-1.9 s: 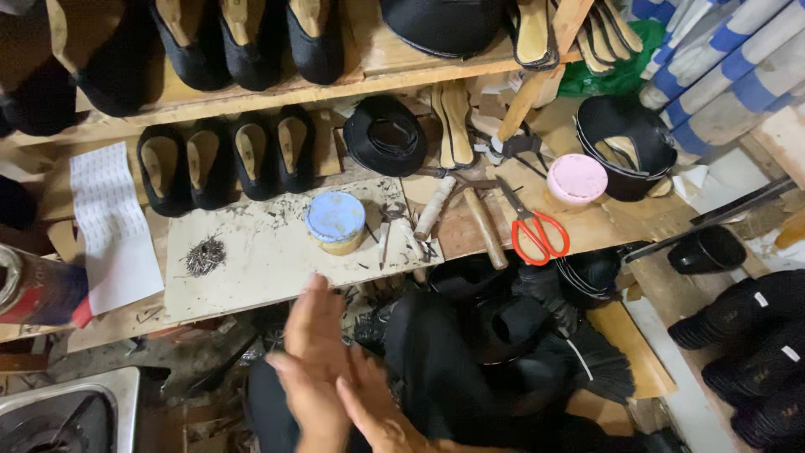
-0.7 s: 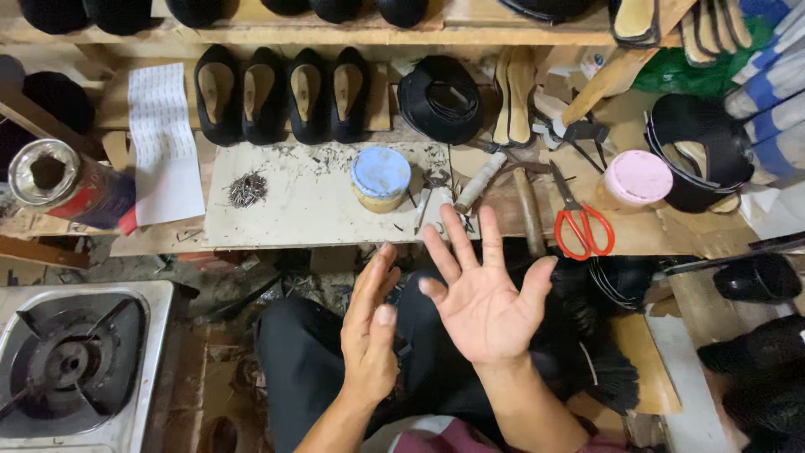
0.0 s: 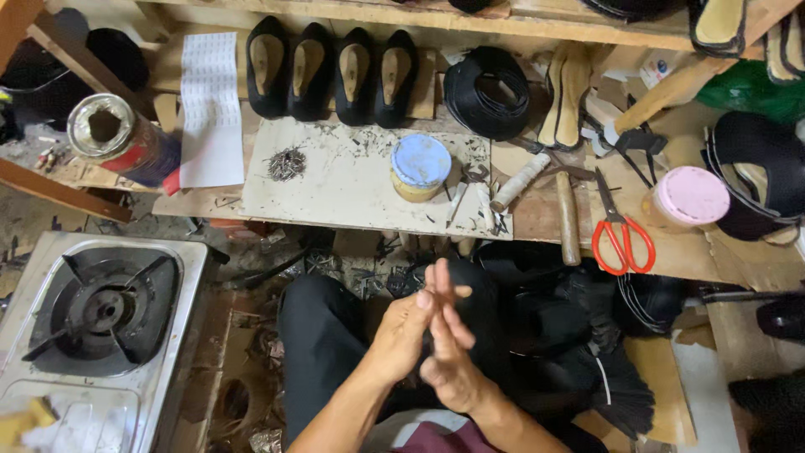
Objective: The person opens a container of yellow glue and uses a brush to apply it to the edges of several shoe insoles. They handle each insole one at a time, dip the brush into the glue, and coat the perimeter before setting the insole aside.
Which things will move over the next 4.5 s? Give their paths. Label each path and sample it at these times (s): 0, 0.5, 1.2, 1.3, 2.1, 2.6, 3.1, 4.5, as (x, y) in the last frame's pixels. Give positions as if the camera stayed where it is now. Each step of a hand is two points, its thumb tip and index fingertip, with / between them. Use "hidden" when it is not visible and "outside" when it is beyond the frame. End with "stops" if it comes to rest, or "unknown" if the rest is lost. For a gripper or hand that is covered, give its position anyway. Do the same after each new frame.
round blue lid: (421, 160) (421, 160) (415, 156) (414, 153) (471, 156) (449, 165) stops
tub of yellow glue: (419, 182) (419, 182) (419, 182) (419, 182) (421, 178) (390, 206) (393, 176) (393, 176)
left hand: (426, 290)/(464, 298) (407, 315)/(410, 309) (391, 247)/(362, 205) (403, 219)/(364, 163) (426, 212)/(392, 164) (403, 249)/(380, 194) (349, 283)/(315, 248) (354, 341)/(343, 309)
right hand: (434, 370)/(433, 291) (396, 372)/(409, 313) (405, 183)/(414, 139) (397, 185)/(410, 136) (494, 122)/(477, 130) (429, 319)/(429, 333) (444, 393)/(451, 356) (482, 373)/(482, 349)

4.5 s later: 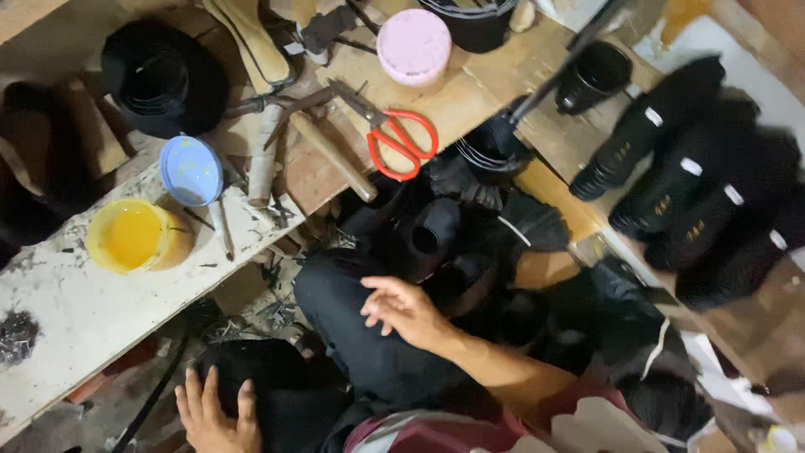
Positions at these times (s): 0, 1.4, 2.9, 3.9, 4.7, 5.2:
brush with purple and yellow handle: hidden hidden outside (159, 401) outside outside
left hand: (249, 377)/(212, 363) (165, 417)/(163, 406) (131, 448)/outside (156, 412)/(161, 400) outside outside
right hand: (373, 308)/(363, 286) (290, 336)/(281, 323) (238, 161)/(227, 153) (237, 179)/(224, 180) stops

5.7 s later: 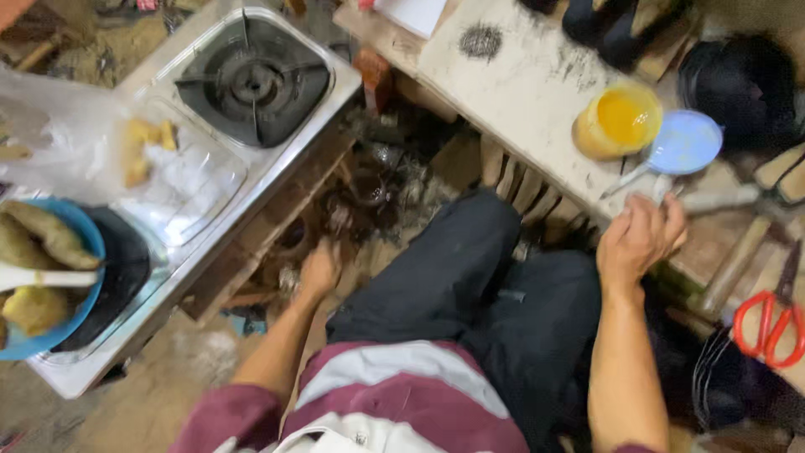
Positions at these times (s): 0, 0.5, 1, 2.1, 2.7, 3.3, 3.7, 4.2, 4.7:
brush with purple and yellow handle: (335, 233) (342, 189) (259, 74) (354, 196) (533, 272) (644, 450) outside outside outside
left hand: (349, 226)/(333, 213) (343, 199)/(343, 184) (296, 158)/(284, 130) (364, 207)/(360, 212) (499, 289)/(502, 309) (459, 267)/(458, 272) (463, 299)/(456, 291) (463, 316)/(464, 307) (465, 328)/(469, 314)
right hand: (625, 209)/(624, 199) (630, 215)/(627, 201) (625, 216)/(625, 204) (626, 215)/(629, 198) (511, 298)/(516, 273) (620, 428)/(641, 426) outside outside outside

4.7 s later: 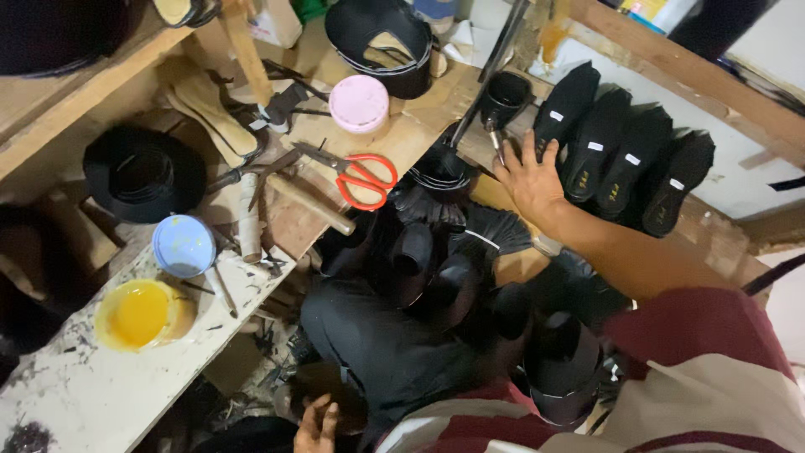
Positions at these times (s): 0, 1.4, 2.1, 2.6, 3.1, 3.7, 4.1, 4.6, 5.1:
brush with purple and yellow handle: (499, 148) (531, 143) (576, 134) (372, 310) (390, 291) (431, 238) (341, 284) (296, 282) (144, 339)
stack of beige and black insoles: (562, 111) (575, 117) (530, 131) (159, 396) (83, 438) (45, 386) (1, 374) outside outside
stack of beige and black insoles: hidden hidden hidden hidden hidden hidden (83, 377) (64, 376) (44, 375)
left hand: (338, 387)/(330, 375) (348, 393)/(340, 381) (348, 380)/(346, 365) (307, 349)/(313, 301) (74, 412)/(63, 408) (62, 405)/outside (83, 385)/outside (116, 402)/(23, 405) outside/(216, 417)
right hand: (510, 178)/(495, 152) (528, 169)/(524, 151) (565, 164)/(560, 132) (366, 348)/(358, 321) (383, 318)/(377, 295) (419, 250)/(412, 234) (337, 299)/(322, 289) (290, 306)/(271, 282) (177, 387)/(128, 335)

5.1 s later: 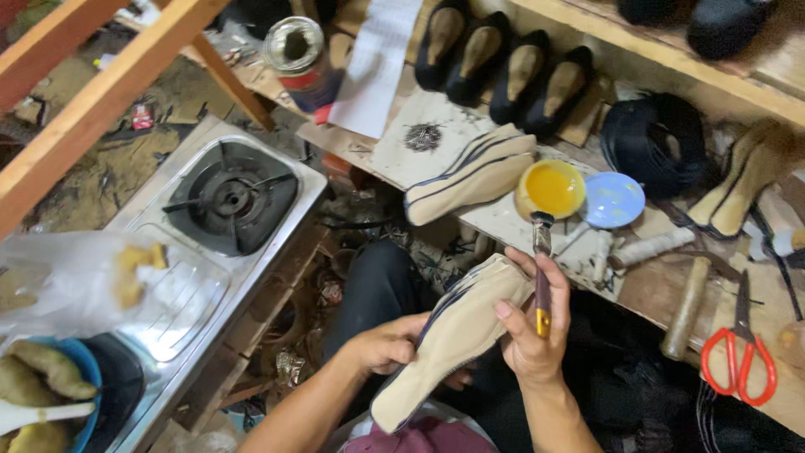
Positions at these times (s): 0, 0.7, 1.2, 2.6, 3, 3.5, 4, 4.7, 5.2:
brush with purple and yellow handle: (542, 274) (592, 265) (652, 264) (594, 187) (587, 185) (596, 190) (620, 198) (568, 251) (504, 288)
stack of beige and black insoles: (453, 337) (400, 313) (439, 322) (432, 317) (433, 316) (443, 310) (452, 300) (469, 302) (466, 287)
left hand: (400, 351)/(467, 336) (375, 312)/(419, 306) (422, 319)/(449, 307) (421, 315)/(433, 293) (423, 313)/(438, 295) (431, 308)/(445, 286) (436, 299)/(455, 286) (456, 306)/(472, 284) (435, 276)/(474, 288)
right hand: (502, 310)/(539, 257) (613, 261)/(592, 236) (628, 254)/(636, 248) (571, 193)/(585, 192) (567, 191)/(579, 190) (576, 197)/(583, 194) (598, 201)/(602, 198) (535, 247)/(547, 241) (482, 299)/(489, 291)

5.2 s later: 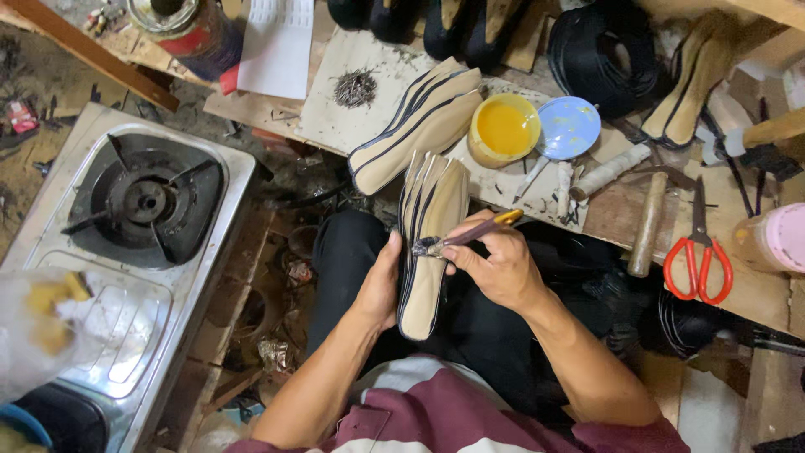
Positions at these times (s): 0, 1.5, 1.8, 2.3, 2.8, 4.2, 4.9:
brush with purple and yellow handle: (468, 234) (534, 116) (566, 125) (530, 161) (471, 256) (450, 284) (474, 232)
stack of beige and black insoles: (430, 239) (388, 235) (398, 240) (418, 251) (419, 237) (391, 182) (416, 205)
left hand: (396, 234)/(439, 238) (378, 256)/(396, 224) (377, 261)/(405, 234) (393, 274)/(422, 236) (399, 258)/(422, 220) (385, 201)/(390, 170) (403, 234)/(416, 194)
right hand: (448, 251)/(453, 240) (519, 123)/(527, 122) (542, 138)/(543, 140) (497, 175)/(505, 160) (458, 271)/(462, 256) (425, 297)/(422, 278) (449, 229)/(461, 217)

